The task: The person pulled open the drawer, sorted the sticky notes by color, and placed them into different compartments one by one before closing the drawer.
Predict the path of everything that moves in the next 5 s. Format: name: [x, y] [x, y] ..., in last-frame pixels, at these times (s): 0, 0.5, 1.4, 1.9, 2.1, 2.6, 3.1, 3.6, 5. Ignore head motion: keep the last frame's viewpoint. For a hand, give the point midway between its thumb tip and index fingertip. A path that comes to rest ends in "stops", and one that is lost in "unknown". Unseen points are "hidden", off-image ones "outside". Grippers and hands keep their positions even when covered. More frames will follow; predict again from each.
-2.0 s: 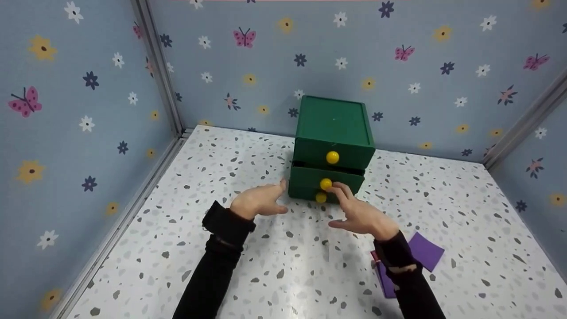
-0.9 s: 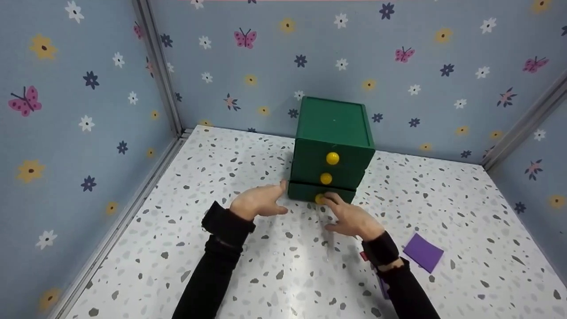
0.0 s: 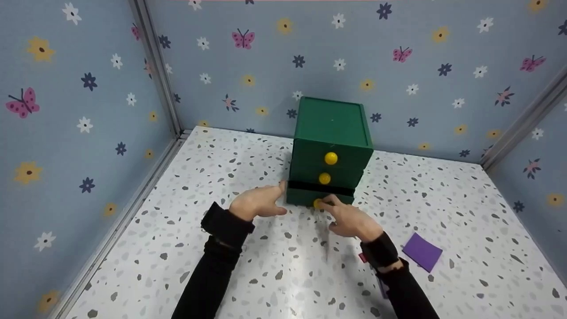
green drawer with yellow knob: [320, 196] [321, 199] [321, 217] [321, 217] [321, 217] [321, 217] [322, 217] [321, 216] [319, 223]
purple sticky note pad: [384, 288] [384, 288] [384, 288] [390, 284] [385, 280] [378, 276] [376, 278] [376, 275] [379, 266]
left hand: [280, 192] [282, 193] [279, 192] [282, 194] [282, 194] [284, 194] [280, 213] [280, 205] [278, 210]
right hand: [315, 213] [317, 212] [369, 232] [385, 278] [380, 274] [373, 272] [373, 272] [372, 271] [384, 267]

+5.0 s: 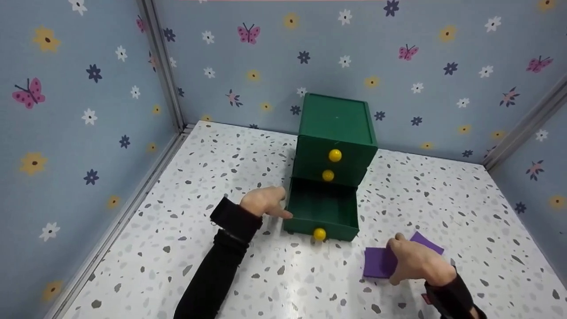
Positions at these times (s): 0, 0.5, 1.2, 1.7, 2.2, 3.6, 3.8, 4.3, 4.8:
purple sticky note pad: [381, 263] [371, 231] [336, 204] [335, 215] stops
purple sticky note pad: [425, 245] [425, 245] [425, 245] [425, 245] [423, 251] [399, 241] [398, 237] [372, 204] [329, 197]
right hand: [386, 265] [373, 230] [339, 204] [361, 203] [413, 232] [387, 237] [386, 230] [366, 207] [324, 202]

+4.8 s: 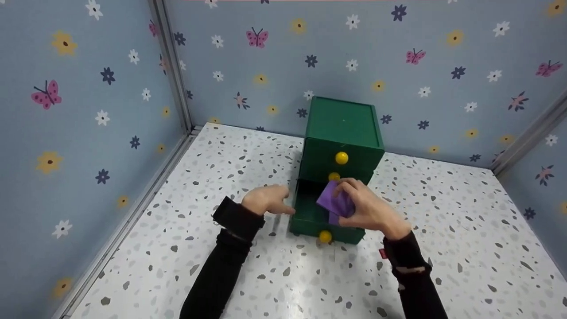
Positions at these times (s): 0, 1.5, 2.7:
purple sticky note pad: [336, 199] [313, 212] [313, 212]

